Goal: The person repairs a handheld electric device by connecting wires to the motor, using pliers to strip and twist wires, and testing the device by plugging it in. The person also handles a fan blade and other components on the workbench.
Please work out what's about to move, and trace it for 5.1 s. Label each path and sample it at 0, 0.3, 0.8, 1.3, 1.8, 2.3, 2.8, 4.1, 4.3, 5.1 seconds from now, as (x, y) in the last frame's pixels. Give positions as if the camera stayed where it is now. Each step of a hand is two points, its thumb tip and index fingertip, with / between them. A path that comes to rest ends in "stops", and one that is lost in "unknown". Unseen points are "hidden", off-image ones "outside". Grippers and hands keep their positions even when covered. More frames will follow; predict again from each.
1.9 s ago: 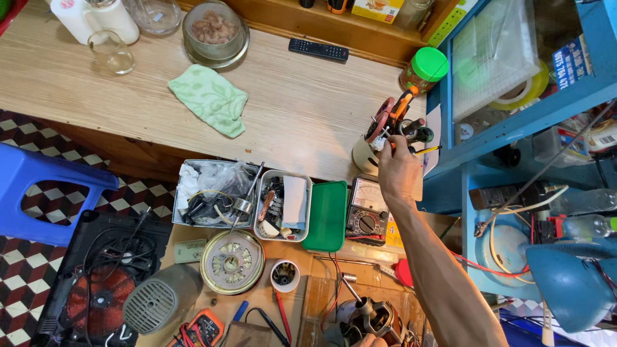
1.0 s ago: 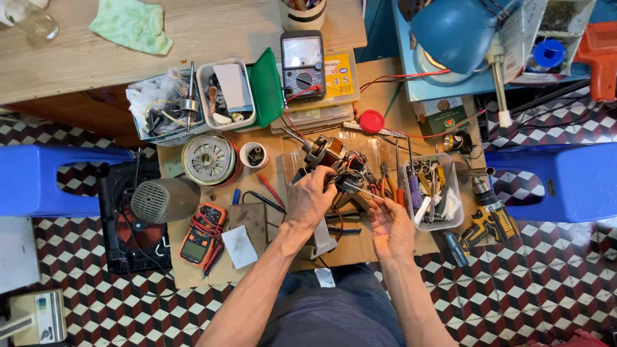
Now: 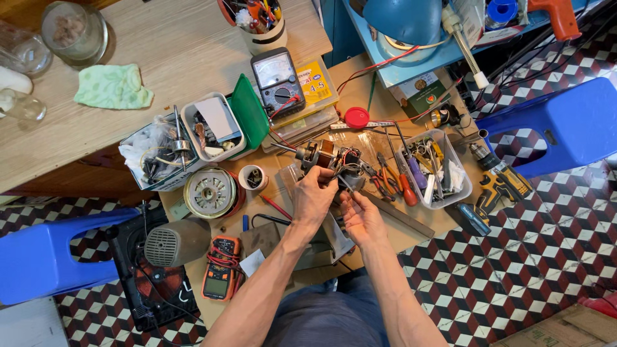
white zip tie: (346, 186) (337, 173) (333, 176) (345, 180) stops
left hand: (334, 179)/(329, 173) (333, 173)/(328, 170) (326, 157)/(321, 160) (342, 182)/(339, 174) (339, 181)/(342, 175) (342, 180)/(339, 176) (339, 179)/(337, 177) (338, 177)/(341, 171) (339, 177)/(340, 172) (339, 181)/(336, 176)
right hand: (356, 192)/(352, 192) (356, 186)/(352, 188) (348, 180)/(345, 182) (351, 177)/(351, 178) (360, 180)/(355, 176) (355, 181)/(351, 177) (354, 181)/(350, 177) (351, 178)/(347, 177) (351, 179)/(346, 176) (354, 176)/(354, 180)

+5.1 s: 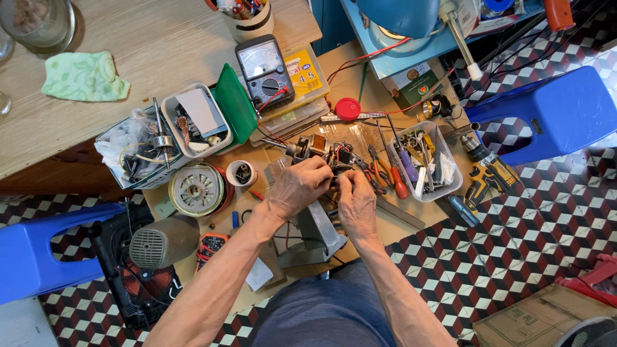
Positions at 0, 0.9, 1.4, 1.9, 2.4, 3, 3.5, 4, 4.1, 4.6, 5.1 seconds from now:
fan motor on gray stand: (322, 154) (315, 170) (308, 173) (311, 174) (308, 169) stops
white zip tie: (336, 176) (330, 176) (331, 177) (326, 180) (324, 179) (324, 178) (326, 178) (329, 178) (330, 178) (331, 181) (331, 183)
left hand: (329, 181)/(327, 177) (315, 198)/(301, 174) (298, 197)/(289, 180) (305, 194)/(301, 183) (310, 196)/(307, 185) (317, 190)/(312, 182) (320, 186)/(315, 178) (320, 192)/(317, 178) (320, 194)/(319, 178) (325, 187)/(322, 180) (326, 192)/(320, 180)
right hand: (345, 175)/(345, 180) (339, 178)/(336, 178) (337, 181)/(335, 183) (331, 184)/(330, 185) (332, 184)/(327, 180) (328, 184)/(326, 186) (330, 183)/(328, 185) (330, 182)/(332, 187) (329, 182)/(333, 190) (332, 184)/(335, 196) (336, 182)/(341, 194)

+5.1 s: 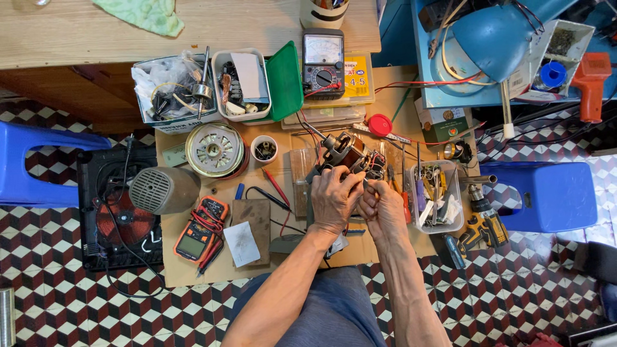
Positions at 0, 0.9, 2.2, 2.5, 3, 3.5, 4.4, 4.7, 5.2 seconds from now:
fan motor on gray stand: (347, 158) (349, 165) (349, 160) (347, 161) (346, 165) (350, 168) stops
white zip tie: (364, 179) (366, 172) (365, 168) (364, 168) (363, 164) (348, 160) stops
left hand: (362, 186)/(362, 173) (329, 181)/(330, 158) (338, 177)/(323, 152) (337, 173)/(324, 154) (335, 171)/(324, 157) (333, 165)/(332, 157) (331, 157)/(328, 151) (332, 158)/(329, 149) (331, 164)/(331, 150)
right hand: (372, 180)/(374, 192) (372, 177)/(372, 182) (375, 178)/(373, 181) (369, 178)/(367, 182) (334, 206)/(348, 192) (327, 219)/(349, 192) stops

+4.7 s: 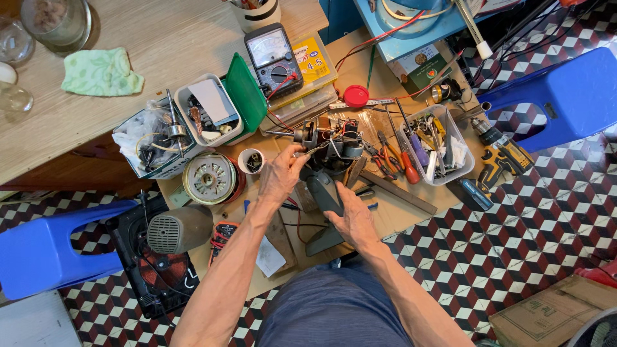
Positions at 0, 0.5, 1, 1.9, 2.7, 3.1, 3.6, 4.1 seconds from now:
white zip tie: (316, 150) (319, 154) (315, 157) (323, 160) (345, 147) (349, 143) stops
orange-handled pliers: (389, 152) (389, 152) (389, 152) (389, 152) (373, 150) (385, 146) (399, 154) (406, 153)
left hand: (306, 157)/(302, 150) (308, 164)/(305, 150) (305, 164)/(299, 155) (310, 168)/(305, 159) (336, 159)/(341, 161) (351, 164)/(350, 163) (396, 171)/(398, 172) (402, 175)/(401, 175)
right hand: (327, 214)/(340, 182) (327, 214)/(340, 182) (326, 215)/(338, 183) (375, 192)/(380, 179) (371, 163)/(376, 152) (377, 153)/(378, 155) (404, 158)/(394, 161) (397, 164)/(395, 173)

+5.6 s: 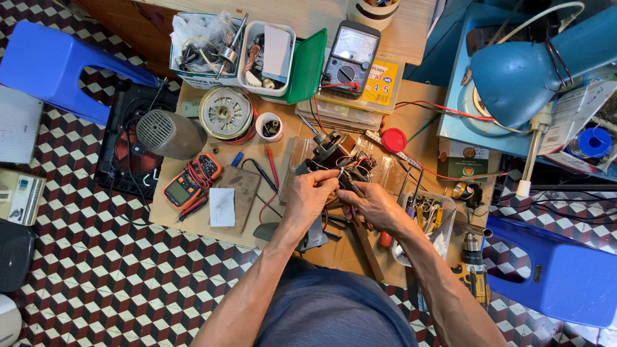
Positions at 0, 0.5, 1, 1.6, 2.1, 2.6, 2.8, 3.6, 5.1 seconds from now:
fan motor on gray stand: (333, 162) (333, 162) (333, 162) (333, 162) (333, 162) (333, 162) (320, 178) (302, 175) (310, 171)
orange-handled pliers: (350, 187) (353, 188) (373, 194) (368, 194) (380, 210) stops
left hand: (335, 181)/(335, 173) (336, 181)/(338, 172) (329, 185)/(332, 177) (284, 196)/(294, 199) (147, 150)/(102, 128) (154, 152)/(117, 109) (148, 147)/(107, 107) (243, 191)/(235, 155) (303, 186)/(302, 142)
right hand: (340, 191)/(343, 206) (340, 190)/(350, 208) (361, 213)/(368, 212) (357, 204)/(372, 192) (341, 233)/(359, 221) (301, 222)/(316, 222) (290, 206)/(299, 212) (258, 202)/(291, 196) (273, 195)/(284, 181)

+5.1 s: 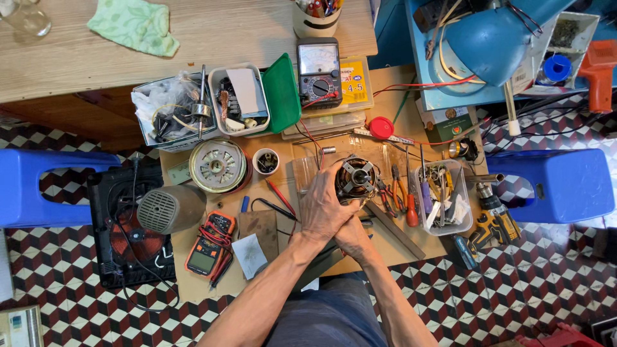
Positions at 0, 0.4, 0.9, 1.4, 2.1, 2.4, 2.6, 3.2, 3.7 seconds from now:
fan motor on gray stand: (355, 185) (351, 183) (349, 177) (344, 180) (364, 211) stops
black power cord: hidden hidden hidden hidden hidden (352, 301) (352, 301) (385, 342) outside
left hand: (356, 201)/(340, 163) (352, 197)/(334, 159) (340, 162)/(334, 156) (323, 154)/(331, 159) (297, 189)/(304, 186) (279, 270)/(293, 275) (310, 316)/(311, 314) (368, 310)/(382, 315) (299, 266)/(313, 274)
right hand: (322, 221)/(323, 204) (320, 218)/(320, 201) (319, 214)/(333, 198) (317, 215)/(336, 189) (393, 295)/(396, 289) (341, 304)/(348, 296) (353, 308)/(353, 309) (433, 343)/(405, 346) outside

